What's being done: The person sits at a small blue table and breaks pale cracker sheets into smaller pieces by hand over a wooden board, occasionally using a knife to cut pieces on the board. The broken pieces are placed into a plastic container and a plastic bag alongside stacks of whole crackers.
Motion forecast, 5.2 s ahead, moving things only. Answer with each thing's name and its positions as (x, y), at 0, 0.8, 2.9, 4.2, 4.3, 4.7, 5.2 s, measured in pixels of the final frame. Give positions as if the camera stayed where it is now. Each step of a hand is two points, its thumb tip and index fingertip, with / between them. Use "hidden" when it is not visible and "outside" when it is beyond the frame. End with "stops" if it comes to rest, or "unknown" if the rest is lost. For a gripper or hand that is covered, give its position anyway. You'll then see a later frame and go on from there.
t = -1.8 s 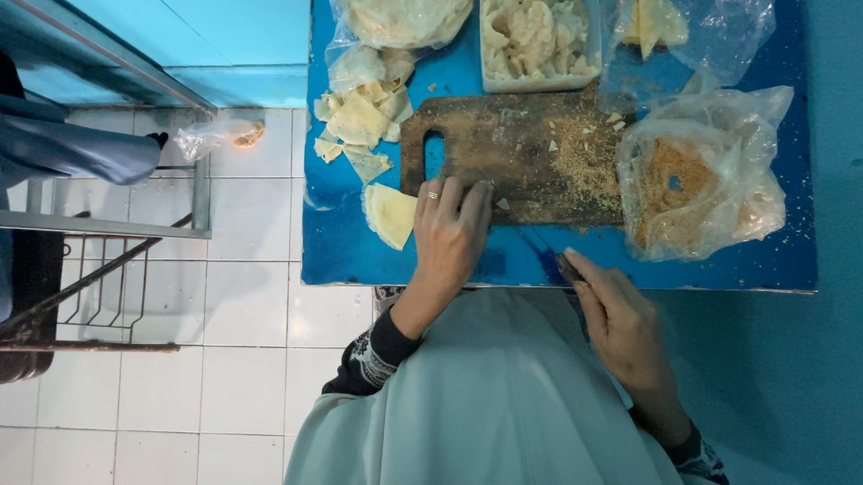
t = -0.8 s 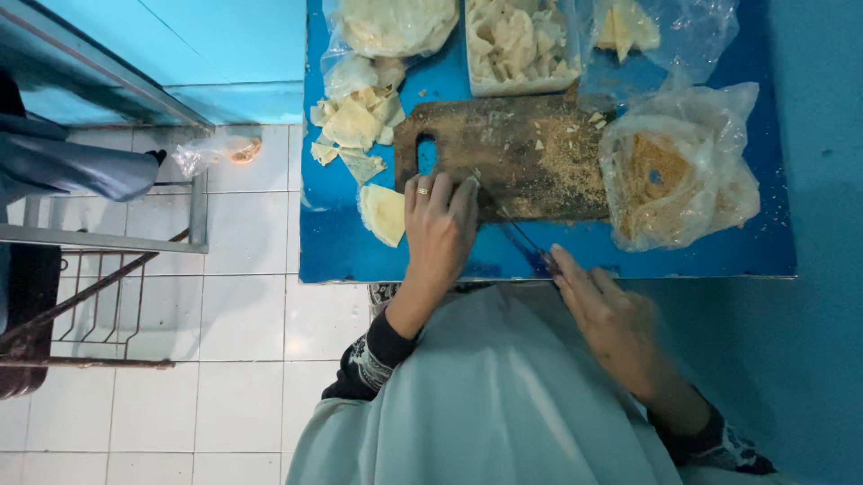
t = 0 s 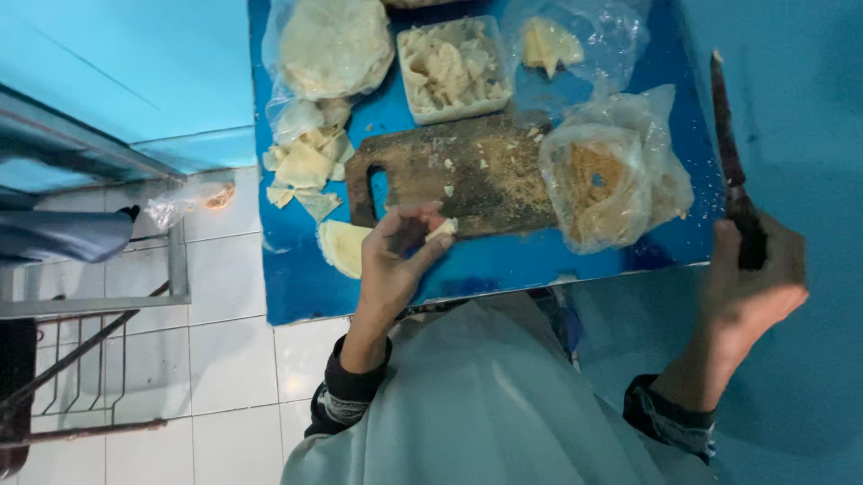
dark-handled knife: (731, 164) (696, 189) hidden (695, 214) stops
small pale rolled wrapper: (442, 230) (487, 257) hidden hidden hidden hidden hidden
stack of pale wedge-shaped sheets: (343, 247) (343, 247) (366, 245) (429, 211) (440, 215) (384, 228) (416, 225)
thin pale wrapper sheet: hidden hidden hidden hidden hidden (443, 159) (435, 187)
left hand: (449, 238)/(440, 210) (494, 271)/(487, 240) (365, 234)/(350, 229) (425, 217)/(435, 211) (425, 216)/(435, 213) (358, 226)/(370, 220) (422, 235)/(423, 228)
right hand: (717, 236)/(742, 221) (725, 187)/(742, 163) outside (449, 218)/(451, 194) (463, 205)/(466, 189) (457, 186)/(455, 167) (449, 234)/(446, 215)

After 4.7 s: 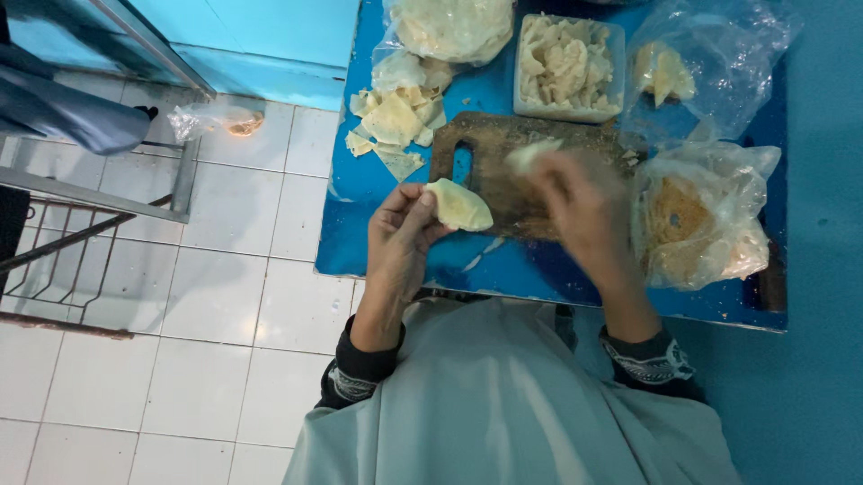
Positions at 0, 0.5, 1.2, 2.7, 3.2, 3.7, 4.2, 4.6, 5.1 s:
stack of pale wedge-shaped sheets: (458, 205) (495, 211) (429, 216) (414, 215) stops
thin pale wrapper sheet: hidden hidden hidden hidden hidden (445, 208) (509, 225) (521, 200) (510, 189)
thin pale wrapper sheet: (534, 154) (514, 179) (508, 175) (524, 222) (522, 227) (534, 169) (517, 165) stops
left hand: (426, 196)/(438, 193) (487, 222)/(489, 216) (421, 212)/(412, 195) (519, 252)/(515, 237) (503, 242)/(500, 232) (433, 218)/(440, 217) (507, 251)/(501, 237) (500, 211)/(491, 197) (482, 187)/(489, 163)
right hand: (535, 184)/(542, 165) (512, 229)/(517, 210) (519, 199)/(524, 191) (541, 237)/(540, 227) (537, 238)/(546, 218) (543, 196)/(535, 183) (528, 231)/(533, 191) (529, 197)/(533, 159) (571, 145)/(569, 121)

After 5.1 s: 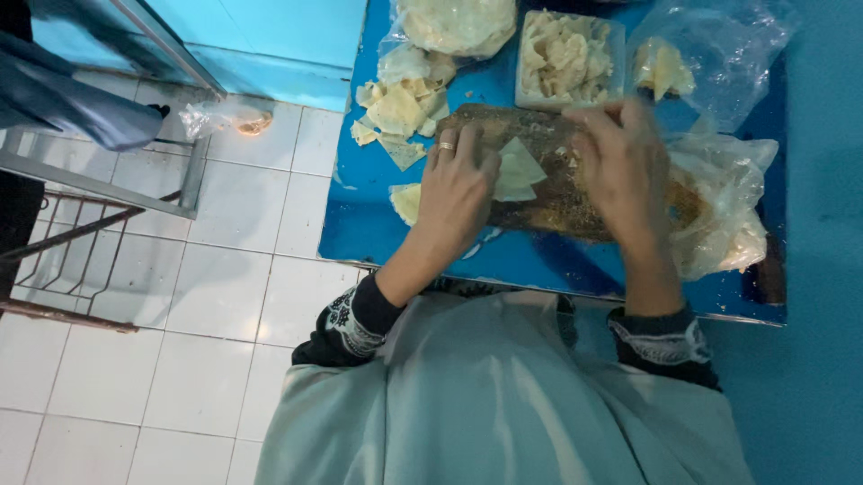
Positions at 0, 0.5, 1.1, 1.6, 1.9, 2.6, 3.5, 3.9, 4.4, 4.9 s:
left hand: (485, 181)/(492, 158) (531, 224)/(512, 185) (532, 228)/(513, 189) (525, 219)/(509, 183) (489, 209)/(500, 185) (483, 200)/(468, 186) (498, 197)/(494, 191) (496, 187)/(495, 175) (494, 188)/(492, 179) (490, 192)/(489, 181)
right hand: (574, 140)/(571, 116) (576, 95)/(584, 99) (555, 175)/(514, 148) (571, 134)/(565, 93) (693, 181)/(708, 138) (661, 219)/(681, 193) (543, 206)/(540, 194) (530, 190)/(529, 180) (524, 188)/(533, 172) (516, 194)/(518, 181)

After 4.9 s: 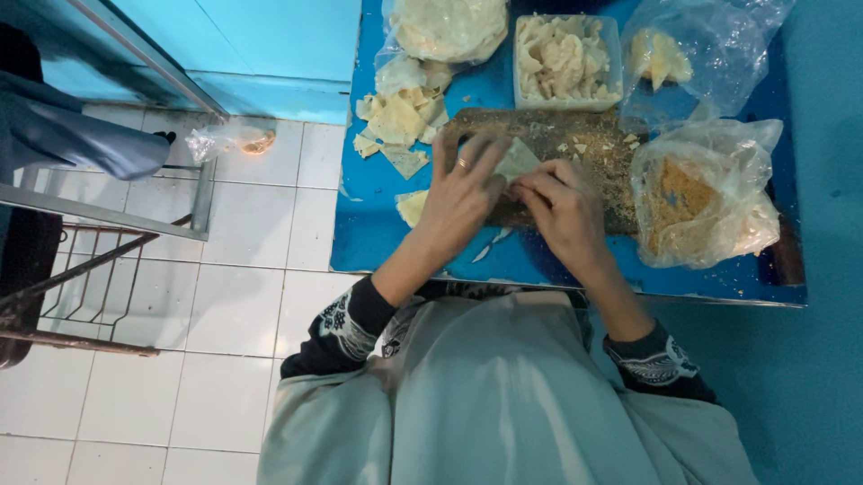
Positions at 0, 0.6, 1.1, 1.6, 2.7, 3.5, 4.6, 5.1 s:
left hand: (494, 194)/(492, 183) (498, 170)/(502, 150) (502, 177)/(495, 172) (495, 186)/(500, 174) (470, 179)/(484, 147) (491, 180)/(491, 166) (502, 173)/(504, 163) (503, 170)/(505, 160)
right hand: (519, 194)/(521, 181) (515, 174)/(529, 164) (520, 180)/(532, 171) (520, 188)/(529, 175) (517, 185)/(525, 178) (523, 189)/(526, 181) (522, 173)/(528, 169) (521, 170)/(530, 161)

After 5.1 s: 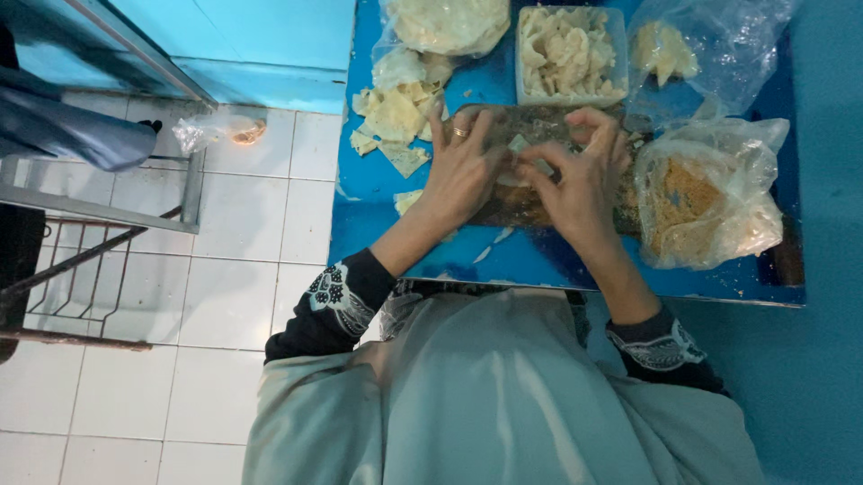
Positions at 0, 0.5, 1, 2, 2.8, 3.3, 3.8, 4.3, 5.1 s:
thin pale wrapper sheet: (510, 178) (517, 178) (513, 200) (535, 209) hidden hidden hidden hidden hidden
left hand: (502, 165)/(504, 155) (504, 170)/(504, 142) (497, 168)/(504, 141) (481, 188)/(475, 166) (473, 180)/(470, 175) (483, 178)/(471, 171) (483, 176)/(477, 165) (491, 170)/(486, 162) (504, 162)/(506, 143)
right hand: (521, 166)/(530, 156) (519, 163)/(529, 155) (524, 205)/(532, 193) (552, 207)/(550, 197) unknown

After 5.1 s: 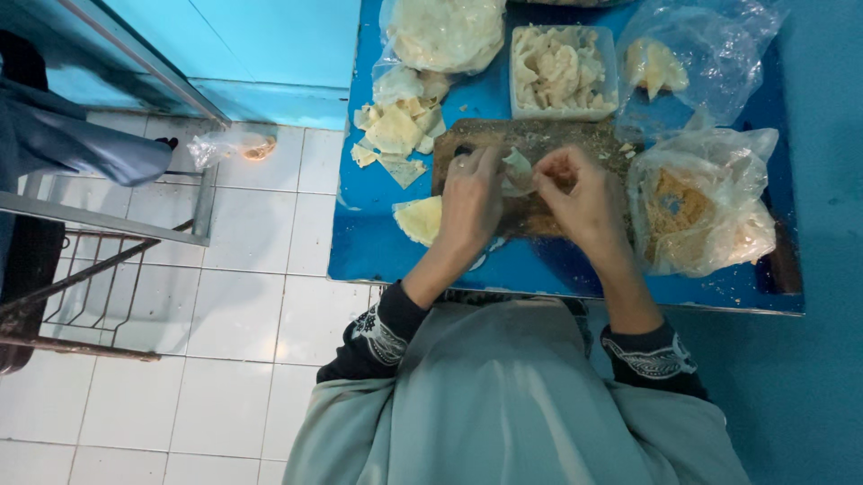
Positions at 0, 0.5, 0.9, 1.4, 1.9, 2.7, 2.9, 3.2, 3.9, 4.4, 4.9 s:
left hand: (500, 175)/(502, 157) (498, 177)/(505, 154) (495, 185)/(497, 166) (501, 170)/(500, 150) (498, 165)/(494, 154) (498, 182)/(504, 163) (502, 184)/(507, 167) (503, 186)/(504, 175) (500, 186)/(502, 172) (496, 180)/(502, 163) (432, 175)/(434, 153)
right hand: (540, 177)/(544, 167) (530, 177)/(526, 168) (522, 201)/(527, 176) (522, 175)/(535, 165) (524, 164)/(534, 153) (521, 189)/(527, 176) (528, 195)/(534, 187) (523, 192)/(530, 180) (521, 195)/(530, 188) (523, 184)/(530, 176) (525, 146)/(540, 144)

